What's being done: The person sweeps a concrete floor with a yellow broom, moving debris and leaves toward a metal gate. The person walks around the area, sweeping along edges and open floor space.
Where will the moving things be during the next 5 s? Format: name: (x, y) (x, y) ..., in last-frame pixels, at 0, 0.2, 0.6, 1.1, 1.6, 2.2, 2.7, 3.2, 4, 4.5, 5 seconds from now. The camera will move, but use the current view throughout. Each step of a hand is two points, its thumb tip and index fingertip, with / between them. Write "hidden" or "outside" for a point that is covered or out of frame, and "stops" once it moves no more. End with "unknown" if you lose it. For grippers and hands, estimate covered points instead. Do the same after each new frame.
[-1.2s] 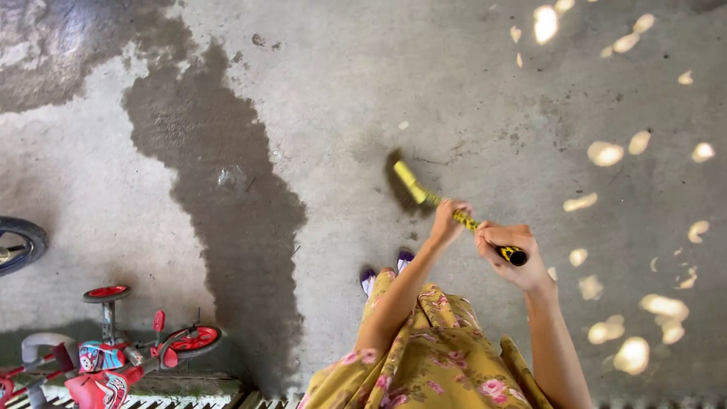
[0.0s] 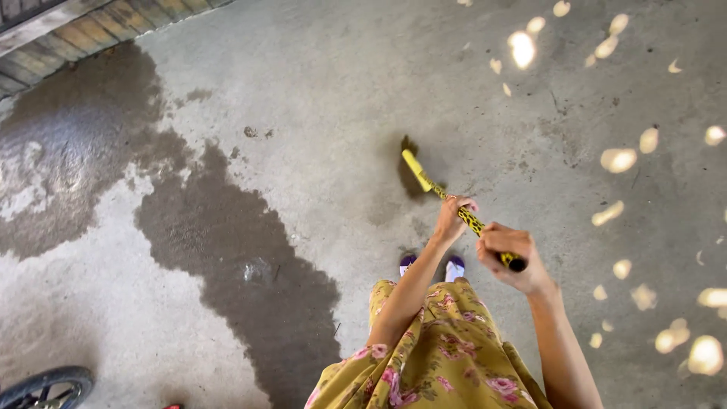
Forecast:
yellow broom with black-patterned handle: (445, 198) (461, 182) (384, 219) (555, 103) (474, 158) (575, 88) (448, 75) (433, 42) (431, 18) outside outside
left hand: (473, 208)/(479, 211) (492, 204)/(494, 208) (409, 221)/(416, 210) (567, 130)/(568, 133) (494, 176)/(497, 168) (577, 114)/(583, 119) (467, 117)/(470, 114) (456, 83)/(455, 87) (439, 61)/(445, 59) outside (544, 9)/(547, 0)
right hand: (476, 248)/(494, 268) (522, 245)/(539, 269) (452, 183)/(457, 194) (626, 101)/(648, 122) (584, 110)/(593, 126) (632, 87)/(654, 106) (570, 10)/(569, 29) outside/(493, 9) outside outside outside

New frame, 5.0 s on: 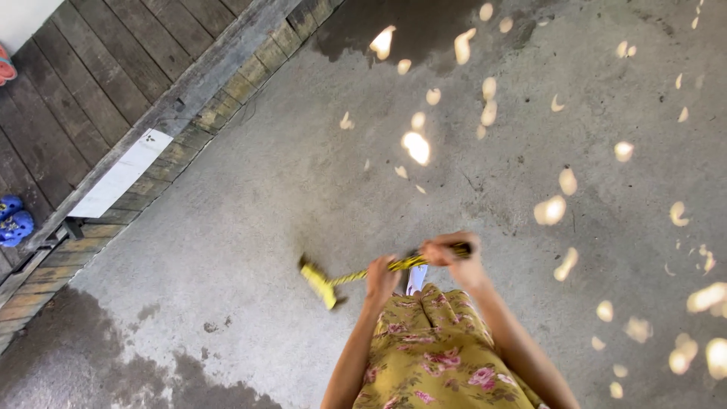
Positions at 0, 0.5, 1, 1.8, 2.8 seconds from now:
yellow broom with black-patterned handle: (367, 274) (443, 208) (449, 203) (596, 58) (703, 51)
left hand: (400, 270)/(398, 261) (461, 209)/(465, 217) (472, 218)/(470, 222) (585, 89)/(590, 94) (683, 78)/(686, 81)
right hand: (424, 246)/(438, 259) (464, 228)/(489, 248) (552, 213)/(562, 240) (674, 47)/(699, 67) outside

